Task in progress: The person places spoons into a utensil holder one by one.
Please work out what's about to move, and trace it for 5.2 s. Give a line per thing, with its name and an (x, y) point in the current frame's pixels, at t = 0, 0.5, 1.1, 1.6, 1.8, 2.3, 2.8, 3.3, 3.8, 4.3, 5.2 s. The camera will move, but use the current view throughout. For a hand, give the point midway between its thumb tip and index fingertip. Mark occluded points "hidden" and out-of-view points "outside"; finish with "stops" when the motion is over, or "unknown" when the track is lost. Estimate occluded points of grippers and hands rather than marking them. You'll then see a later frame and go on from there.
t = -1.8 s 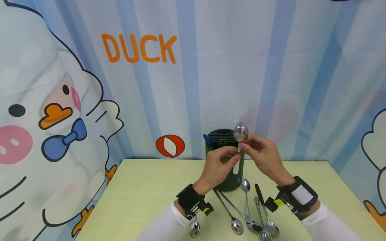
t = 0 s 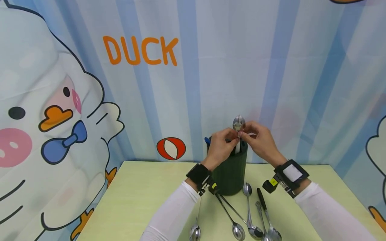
white-handled metal spoon: (239, 132) (238, 136) (238, 138) (236, 140) (236, 142) (235, 144) (236, 146) (229, 149) (222, 151) stops
left hand: (235, 136) (233, 142) (234, 139) (232, 139) (232, 139) (232, 142) (232, 142) (228, 137) (216, 155) (201, 178) (202, 215)
right hand: (236, 131) (236, 134) (236, 139) (235, 140) (234, 142) (234, 144) (235, 144) (235, 141) (227, 157) (213, 179) (196, 202)

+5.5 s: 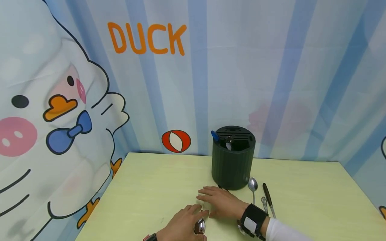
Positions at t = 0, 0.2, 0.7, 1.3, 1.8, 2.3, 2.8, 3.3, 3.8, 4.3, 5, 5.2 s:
round-bowled metal spoon: (201, 219) (201, 220) (200, 218) (201, 213) (202, 199) (207, 186) (208, 184) (215, 183) (222, 181) (233, 178) (242, 169) (245, 166)
left hand: (207, 217) (205, 217) (198, 212) (199, 204) (193, 180) (209, 184) (211, 181) (216, 179) (221, 176) (230, 174) (239, 172) (240, 170)
right hand: (201, 200) (202, 203) (207, 205) (210, 201) (214, 194) (217, 189) (215, 191) (217, 191) (225, 178) (232, 171) (239, 163) unknown

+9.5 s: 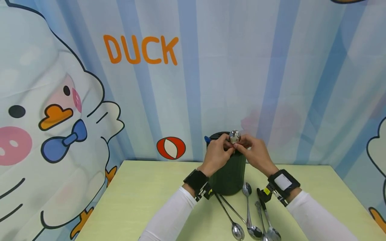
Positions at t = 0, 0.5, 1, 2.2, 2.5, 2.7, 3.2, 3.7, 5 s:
round-bowled metal spoon: (235, 141) (233, 143) (232, 145) (230, 148) stops
left hand: (230, 143) (228, 141) (228, 142) (234, 148) (233, 168) (230, 180) (226, 197) (224, 202) (220, 212)
right hand: (232, 142) (231, 143) (230, 144) (237, 145) (238, 161) (236, 174) (229, 192) (227, 202) (227, 219)

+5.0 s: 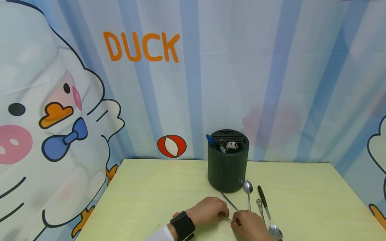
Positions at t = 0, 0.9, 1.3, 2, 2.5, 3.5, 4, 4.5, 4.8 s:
slender metal spoon: (230, 220) (233, 195) (229, 189) (229, 188) (231, 183) (238, 164) (240, 155) (240, 147) (238, 140)
left hand: (222, 210) (226, 194) (225, 186) (226, 186) (229, 181) (234, 163) (235, 154) (235, 146) (234, 141)
right hand: (229, 217) (232, 179) (232, 175) (226, 181) (228, 176) (234, 158) (236, 150) (236, 143) (235, 137)

